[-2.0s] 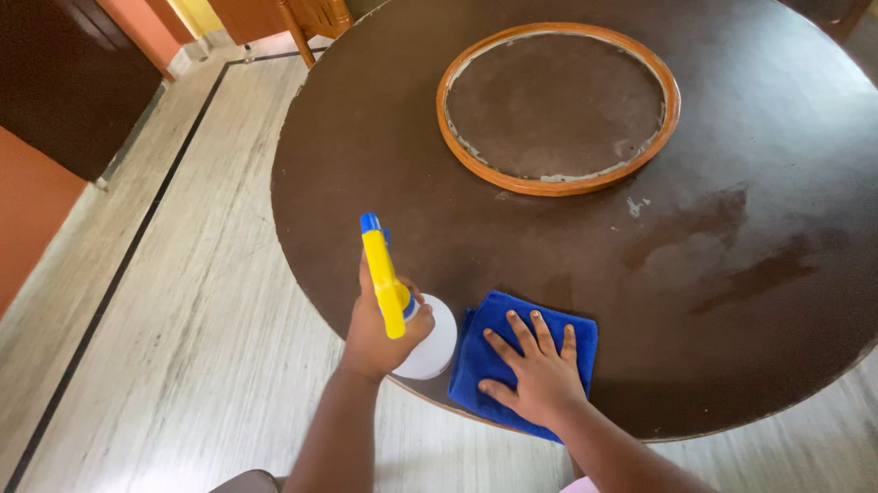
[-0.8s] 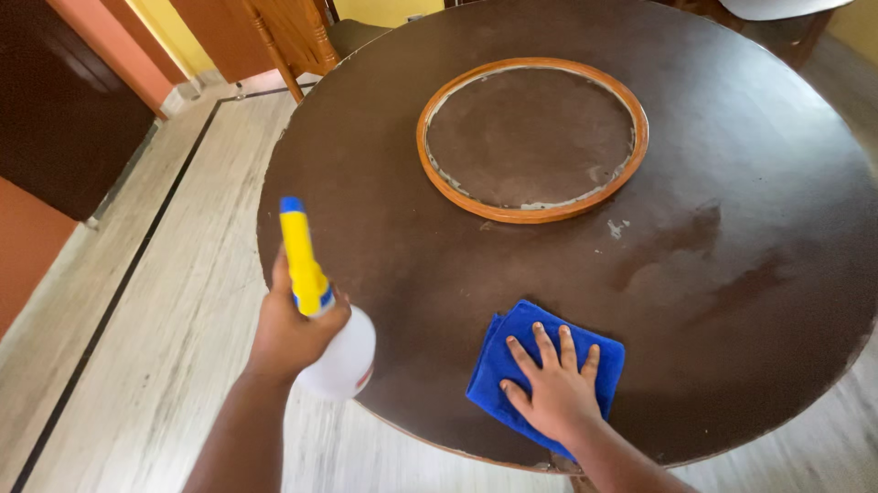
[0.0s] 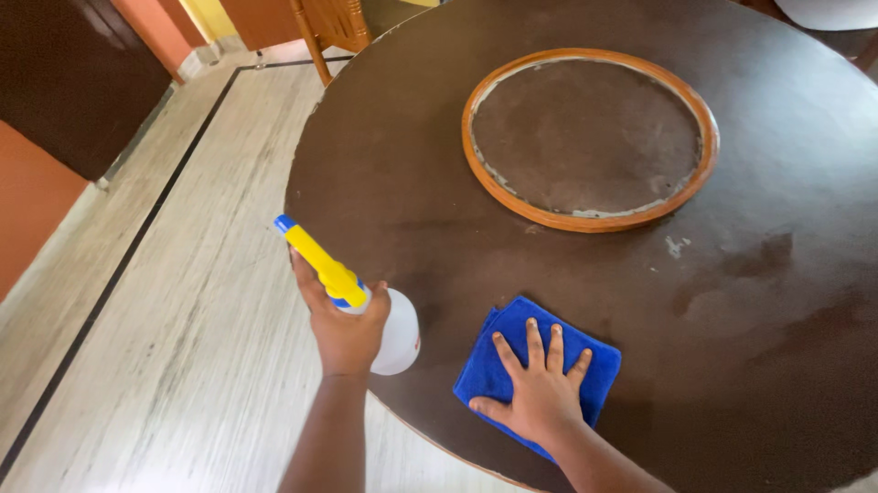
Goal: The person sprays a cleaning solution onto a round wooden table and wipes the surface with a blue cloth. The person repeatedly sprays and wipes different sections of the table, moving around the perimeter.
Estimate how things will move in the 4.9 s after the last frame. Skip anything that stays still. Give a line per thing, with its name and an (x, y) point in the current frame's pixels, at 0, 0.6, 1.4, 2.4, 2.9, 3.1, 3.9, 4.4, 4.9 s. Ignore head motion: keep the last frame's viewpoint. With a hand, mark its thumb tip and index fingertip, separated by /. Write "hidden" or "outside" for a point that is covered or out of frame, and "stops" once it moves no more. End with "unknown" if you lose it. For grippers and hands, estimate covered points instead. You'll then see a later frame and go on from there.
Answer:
white spray bottle with yellow and blue nozzle: (359, 301) (373, 294) (361, 210) (409, 255) (452, 281) (448, 285) (447, 318) (401, 363) (431, 360)
folded blue cloth: (536, 375) (514, 313) (469, 226) (506, 256) (596, 282) (627, 285) (620, 328) (538, 381) (565, 425)
left hand: (381, 287)/(289, 248) (394, 282)/(310, 241) (383, 205)/(305, 163) (426, 247)/(356, 203) (469, 277)/(404, 225) (466, 282)/(403, 231) (469, 314)/(402, 261) (420, 347)/(354, 314) (448, 352)/(375, 291)
right hand: (473, 407)/(499, 336) (456, 341)/(476, 280) (420, 245)/(436, 201) (460, 277)/(468, 234) (543, 293)/(560, 252) (575, 291)/(597, 249) (557, 332)/(582, 285) (483, 417)/(489, 354) (515, 469)/(512, 397)

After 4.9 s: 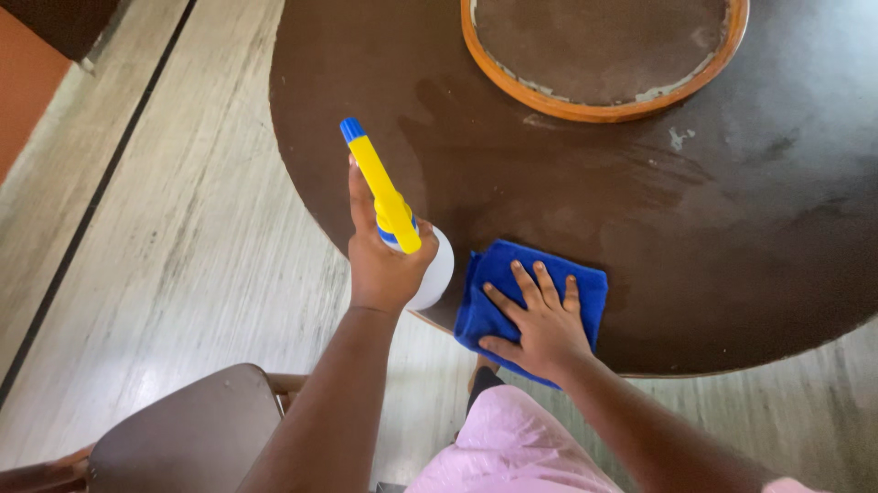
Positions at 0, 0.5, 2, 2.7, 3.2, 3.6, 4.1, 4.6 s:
white spray bottle with yellow and blue nozzle: (403, 236) (403, 231) (398, 186) (385, 139) (399, 146) (465, 144) (532, 167) (515, 198)
folded blue cloth: (532, 311) (613, 326) (516, 231) (498, 149) (527, 161) (595, 187) (761, 233) (673, 249)
left hand: (421, 230)/(348, 162) (422, 229)/(356, 159) (417, 182)/(354, 129) (402, 132)/(344, 90) (414, 141)/(353, 95) (485, 147)/(427, 82) (552, 167)/(503, 88) (533, 194)/(485, 115)
right hand: (482, 345)/(487, 285) (565, 358)/(569, 296) (463, 252)/(469, 205) (452, 166)/(461, 125) (481, 174)/(495, 136) (548, 192)/(566, 150) (705, 210)/(759, 186) (609, 231)/(657, 200)

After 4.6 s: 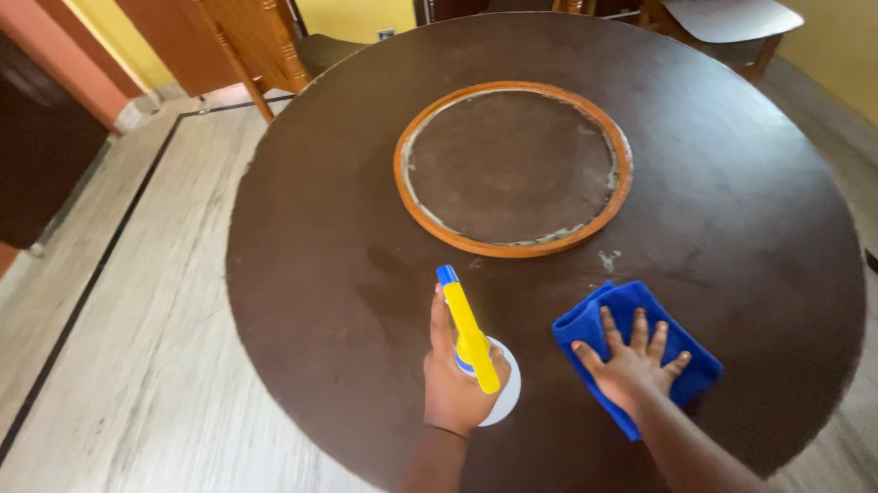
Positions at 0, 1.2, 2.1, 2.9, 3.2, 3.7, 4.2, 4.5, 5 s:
white spray bottle with yellow and blue nozzle: (476, 357) (470, 412) (485, 405) (478, 389) (482, 387) (489, 369) (510, 357) (529, 373) (531, 395)
folded blue cloth: (638, 355) (658, 419) (592, 421) (573, 393) (576, 392) (608, 339) (718, 320) (683, 359) (644, 393)
left hand: (492, 349)/(434, 287) (489, 404)/(420, 340) (506, 400)/(431, 334) (496, 389)/(429, 326) (498, 380)/(433, 318) (509, 362)/(447, 317) (527, 351)/(464, 305) (547, 365)/(484, 319) (552, 387)/(477, 344)
right hand: (575, 346)/(609, 308) (604, 421)/(624, 372) (542, 450)/(544, 390) (533, 440)/(522, 374) (541, 438)/(524, 377) (577, 378)/(560, 325) (677, 347)/(670, 296) (649, 400)/(631, 340) (622, 442)/(593, 381)

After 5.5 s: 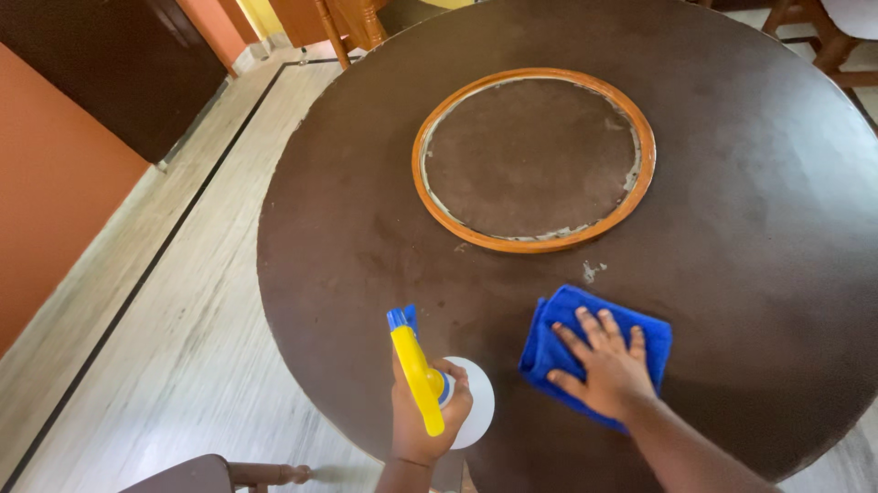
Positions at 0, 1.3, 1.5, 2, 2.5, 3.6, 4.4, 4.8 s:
white spray bottle with yellow and blue nozzle: (438, 385) (345, 356) (323, 339) (296, 334) (269, 361) (297, 454) (348, 445) (370, 443)
folded blue cloth: (597, 355) (517, 326) (488, 317) (459, 273) (414, 300) (446, 425) (586, 434) (592, 436)
left hand: (461, 381)/(418, 336) (365, 357)/(361, 344) (343, 339)/(343, 329) (319, 337)/(313, 302) (295, 360)/(291, 348) (320, 447)/(273, 415) (369, 439)/(321, 407) (397, 433)/(356, 413)
right hand: (551, 377)/(559, 325) (469, 343)/(487, 301) (438, 331)/(458, 290) (412, 277)/(437, 244) (377, 328)/(383, 286) (428, 486)/(405, 434) (568, 487)/(536, 425) outside/(540, 433)

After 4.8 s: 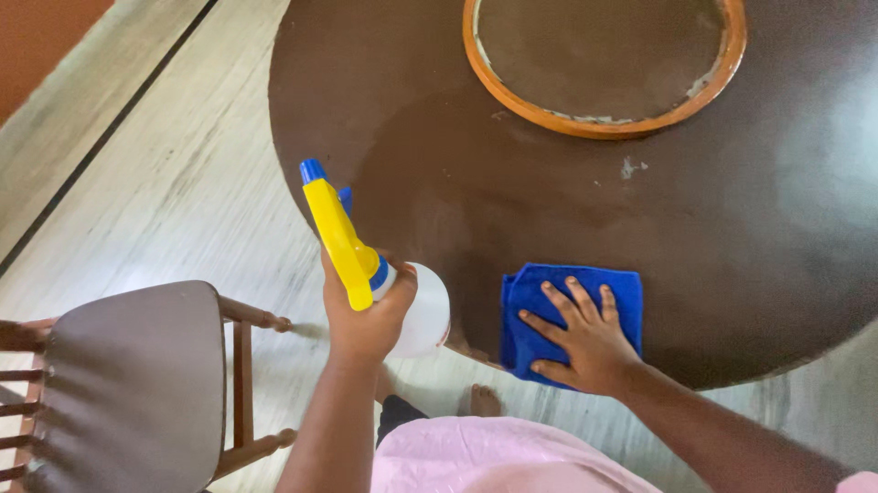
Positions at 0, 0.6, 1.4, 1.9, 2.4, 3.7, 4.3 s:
white spray bottle with yellow and blue nozzle: (377, 274) (398, 278) (373, 261) (344, 239) (317, 221) (261, 189) (314, 217)
folded blue cloth: (572, 325) (592, 353) (599, 327) (506, 302) (456, 267) (485, 176) (486, 190)
left hand: (406, 271)/(368, 243) (425, 281)/(381, 225) (397, 263)/(359, 227) (365, 237)/(322, 199) (340, 218)/(305, 185) (273, 199)/(251, 124) (298, 221)/(300, 193)
right hand: (535, 369)/(523, 314) (559, 397)/(546, 340) (573, 374)/(552, 319) (481, 353)/(458, 303) (425, 309)/(412, 263) (440, 186)/(462, 149) (444, 203)/(465, 166)

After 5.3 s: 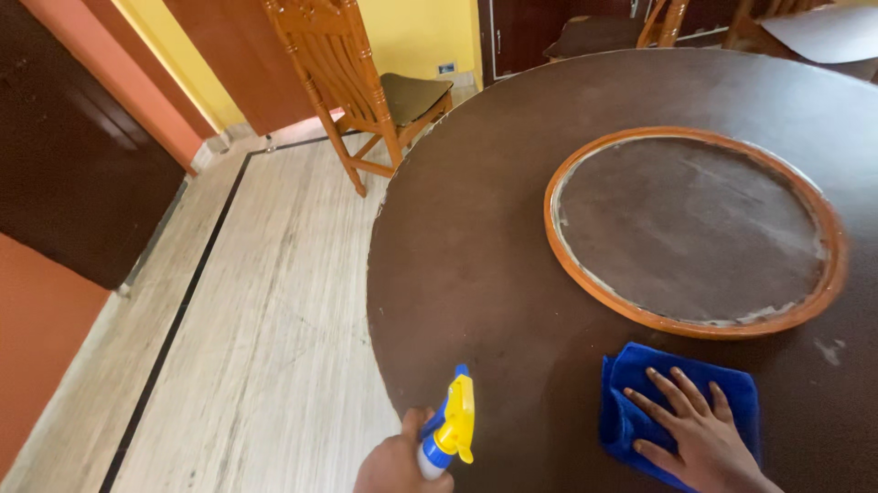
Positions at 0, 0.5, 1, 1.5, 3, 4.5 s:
white spray bottle with yellow and blue nozzle: (444, 441) (448, 457) (441, 432) (382, 384) (304, 324) (304, 324)
folded blue cloth: (679, 412) (682, 417) (676, 418) (631, 380) (580, 345) (455, 391)
left hand: (442, 472)/(428, 408) (455, 480)/(438, 399) (455, 464)/(432, 369) (410, 390)/(378, 338) (384, 305)/(388, 295) (390, 399)/(371, 361)
right hand: (637, 445)/(632, 391) (640, 447)/(634, 394) (620, 427)/(636, 366) (575, 373)/(601, 334) (531, 353)/(548, 312) (426, 434)/(418, 386)

